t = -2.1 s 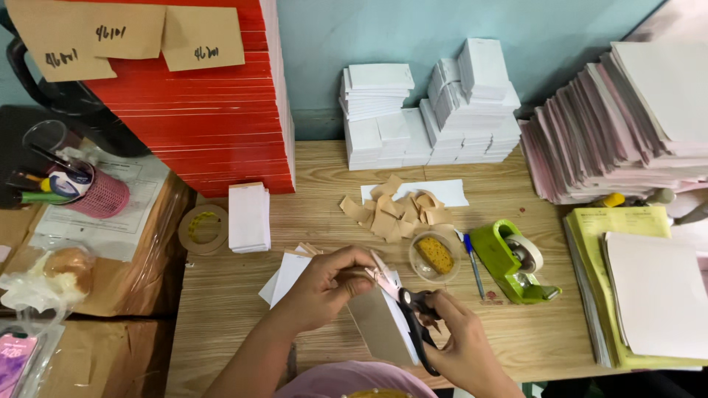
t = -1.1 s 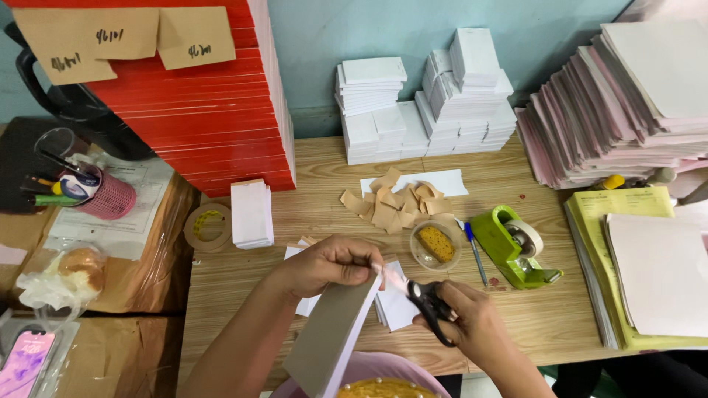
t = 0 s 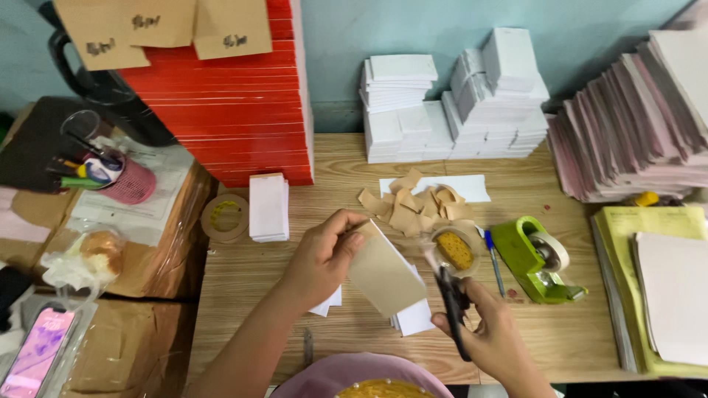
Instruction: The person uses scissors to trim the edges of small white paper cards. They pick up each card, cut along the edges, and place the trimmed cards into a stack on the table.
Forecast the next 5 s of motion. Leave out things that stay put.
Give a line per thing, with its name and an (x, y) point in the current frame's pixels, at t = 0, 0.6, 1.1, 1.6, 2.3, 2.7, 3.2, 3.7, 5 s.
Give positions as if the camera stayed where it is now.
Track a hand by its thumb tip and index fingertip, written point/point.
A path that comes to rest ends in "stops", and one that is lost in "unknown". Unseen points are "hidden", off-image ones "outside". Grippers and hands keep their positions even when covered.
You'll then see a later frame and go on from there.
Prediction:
black-handled scissors: (446, 285) (399, 269) (435, 244) (412, 237) (416, 270) (389, 275) (384, 272) (392, 277) (409, 272)
small white notepad with brown backing: (384, 271) (342, 285) (353, 274) (370, 285) (400, 286) stops
small white notepad with brown backing: (329, 294) (329, 294) (329, 294) (329, 294) (316, 274) (319, 271) (338, 279) (327, 274) (334, 263)
left hand: (359, 237)/(367, 226) (354, 255)/(352, 261) (358, 256)/(366, 250) (376, 257)/(381, 266) (316, 264)/(315, 244) (304, 256)/(322, 244) (335, 255)/(346, 252) (334, 249)/(340, 252) (343, 241)/(346, 231)
right hand: (433, 317)/(460, 314) (398, 300)/(428, 291) (414, 291)/(412, 267) (393, 289)/(385, 259) (420, 296)/(443, 294) (389, 298)/(410, 298) (394, 295)/(403, 289) (389, 306)/(407, 283) (403, 307)/(413, 291)

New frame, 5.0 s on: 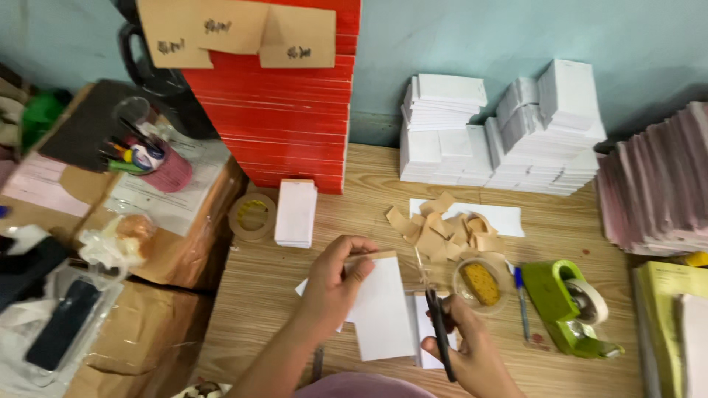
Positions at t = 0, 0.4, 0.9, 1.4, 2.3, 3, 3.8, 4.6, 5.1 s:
black-handled scissors: (433, 303) (445, 296) (465, 279) (450, 328) (453, 326) (450, 332) (471, 314) (431, 305) (427, 310)
small white notepad with brown backing: (381, 306) (400, 305) (431, 322) (448, 354) (441, 368) (384, 377) (439, 334) (449, 363) (449, 363)
small white notepad with brown backing: (304, 289) (304, 289) (304, 289) (304, 289) (304, 289) (304, 289) (304, 289) (369, 311) (420, 340)
left hand: (371, 263)/(375, 253) (394, 278)/(394, 260) (414, 307)/(429, 269) (415, 308)/(420, 299) (424, 314)/(426, 306) (410, 321)/(418, 318) (350, 275)/(359, 238) (354, 264)/(355, 263) (389, 283)/(392, 278)
right hand: (423, 339)/(434, 323) (429, 327)/(431, 324) (442, 331)/(432, 297) (453, 350)/(462, 338) (454, 354)/(461, 338) (444, 362)/(469, 335) (450, 333)/(459, 328) (418, 335)/(443, 331) (438, 338)/(447, 331)

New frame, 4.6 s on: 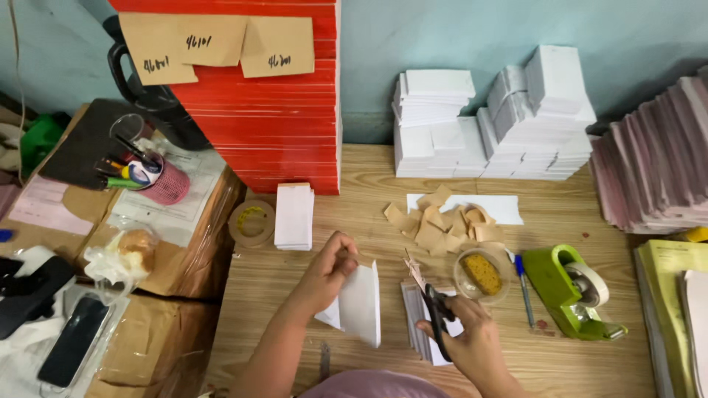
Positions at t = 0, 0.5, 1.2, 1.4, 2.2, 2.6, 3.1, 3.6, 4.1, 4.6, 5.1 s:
black-handled scissors: (430, 295) (426, 300) (434, 303) (437, 303) (465, 289) (476, 294) (510, 274) (462, 299) (463, 322) (506, 326) (508, 310)
small white notepad with brown backing: (360, 303) (398, 321) (401, 346) hidden hidden hidden outside hidden hidden hidden hidden
left hand: (352, 261)/(353, 259) (382, 276)/(387, 271) (382, 271)/(384, 266) (384, 270)/(389, 262) (424, 252)/(416, 248) (432, 271)/(423, 265) (432, 248)/(420, 240) (433, 334)/(438, 306) (419, 331)/(425, 316) (464, 330)/(464, 315) (461, 310)/(468, 291)
right hand: (419, 325)/(443, 321) (438, 327)/(446, 320) (422, 328)/(447, 324) (428, 328)/(453, 321) (467, 322)/(478, 315) (476, 325)/(490, 327) (486, 310)/(472, 298) (449, 364)/(447, 348) (476, 354)/(484, 341) (490, 364)/(523, 351) (505, 349)/(545, 339)

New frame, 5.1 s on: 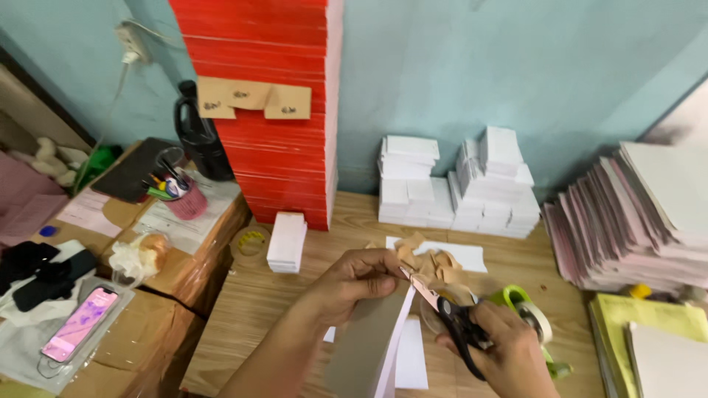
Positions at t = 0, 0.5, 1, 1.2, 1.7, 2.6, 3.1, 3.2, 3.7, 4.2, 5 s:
black-handled scissors: (445, 310) (423, 302) (434, 300) (421, 292) (422, 294) (441, 289) (412, 310) (407, 307) (412, 285) (398, 326) (409, 309)
small white notepad with brown backing: (371, 343) (341, 333) (380, 279) (383, 290) (371, 285) (392, 316) (397, 338) stops
small white notepad with brown backing: (330, 334) (330, 334) (330, 334) (330, 334) (330, 334) (330, 334) (330, 334) (309, 299) (330, 285) (329, 292) (309, 285)
left hand: (395, 286)/(403, 275) (376, 284)/(383, 275) (378, 265)/(373, 256) (383, 270)/(377, 267) (381, 272)/(378, 263) (359, 275)/(366, 260) (321, 299)/(326, 273) (330, 292)/(322, 271) (354, 281)/(348, 268) (364, 299)/(362, 281) (355, 281)/(364, 271)
right hand: (441, 342)/(473, 336) (417, 337)/(441, 314) (421, 339)/(455, 330) (409, 327)/(437, 304) (405, 327)/(447, 320) (411, 323)/(418, 317) (406, 333)/(431, 337) (403, 332)/(424, 334) (381, 331)/(389, 317) (395, 365)/(388, 339) (395, 339)/(418, 320)

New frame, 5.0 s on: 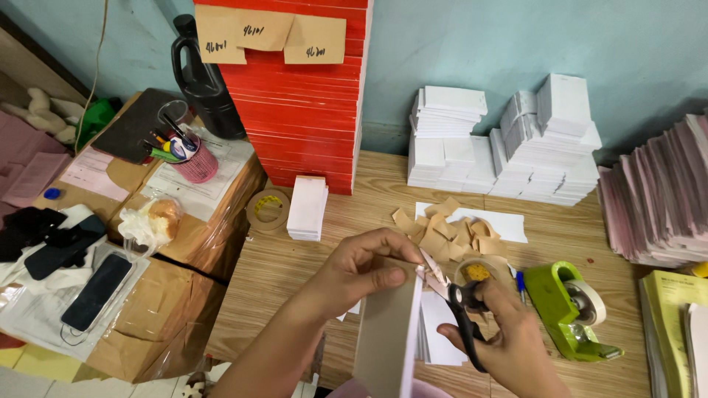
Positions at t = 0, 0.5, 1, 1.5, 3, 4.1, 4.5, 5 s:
black-handled scissors: (456, 296) (456, 302) (455, 297) (457, 274) (494, 262) (517, 285) (462, 290) (527, 279)
small white notepad with brown backing: (387, 332) (405, 305) (416, 290) (464, 236) (446, 297) (464, 337) stops
small white notepad with brown backing: (347, 311) (347, 311) (347, 311) (347, 311) (347, 311) (421, 281) (430, 292) (441, 280)
left hand: (405, 275)/(415, 262) (403, 285)/(417, 268) (407, 282)/(420, 269) (415, 244)/(414, 227) (422, 252)/(422, 238) (399, 235)/(400, 226) (408, 241)/(410, 235) (418, 243)/(419, 229)
right hand: (440, 329)/(466, 309) (448, 331)/(478, 319) (446, 328)/(478, 315) (440, 302)/(477, 299) (452, 301)/(452, 294) (480, 299)/(482, 289) (464, 320)/(474, 317) (496, 315)/(475, 301)

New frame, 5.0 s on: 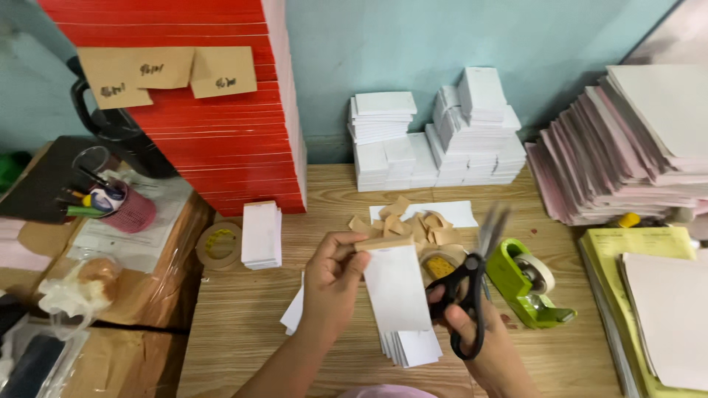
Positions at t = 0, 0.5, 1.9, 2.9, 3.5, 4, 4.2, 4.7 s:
black-handled scissors: (473, 268) (460, 277) (430, 297) (425, 300) (421, 309) (417, 310) (412, 318) (416, 286)
small white notepad with brown backing: (395, 285) (417, 298) (418, 336) stops
small white notepad with brown backing: (293, 311) (293, 311) (382, 319) (395, 325) (353, 360) (313, 378) (307, 388) (367, 299)
left hand: (367, 254)/(365, 239) (350, 260)/(335, 225) (373, 275)/(361, 269) (388, 283)/(393, 272) (365, 300)/(383, 292) (354, 307)/(370, 294) (352, 309)/(369, 298) (353, 270)/(352, 252)
right hand: (451, 310)/(432, 298) (436, 311)/(444, 307) (415, 319)/(437, 318) (438, 333)/(441, 319) (408, 346)/(431, 321) (414, 345)/(437, 322) (409, 354)/(429, 321) (411, 329)/(439, 303)

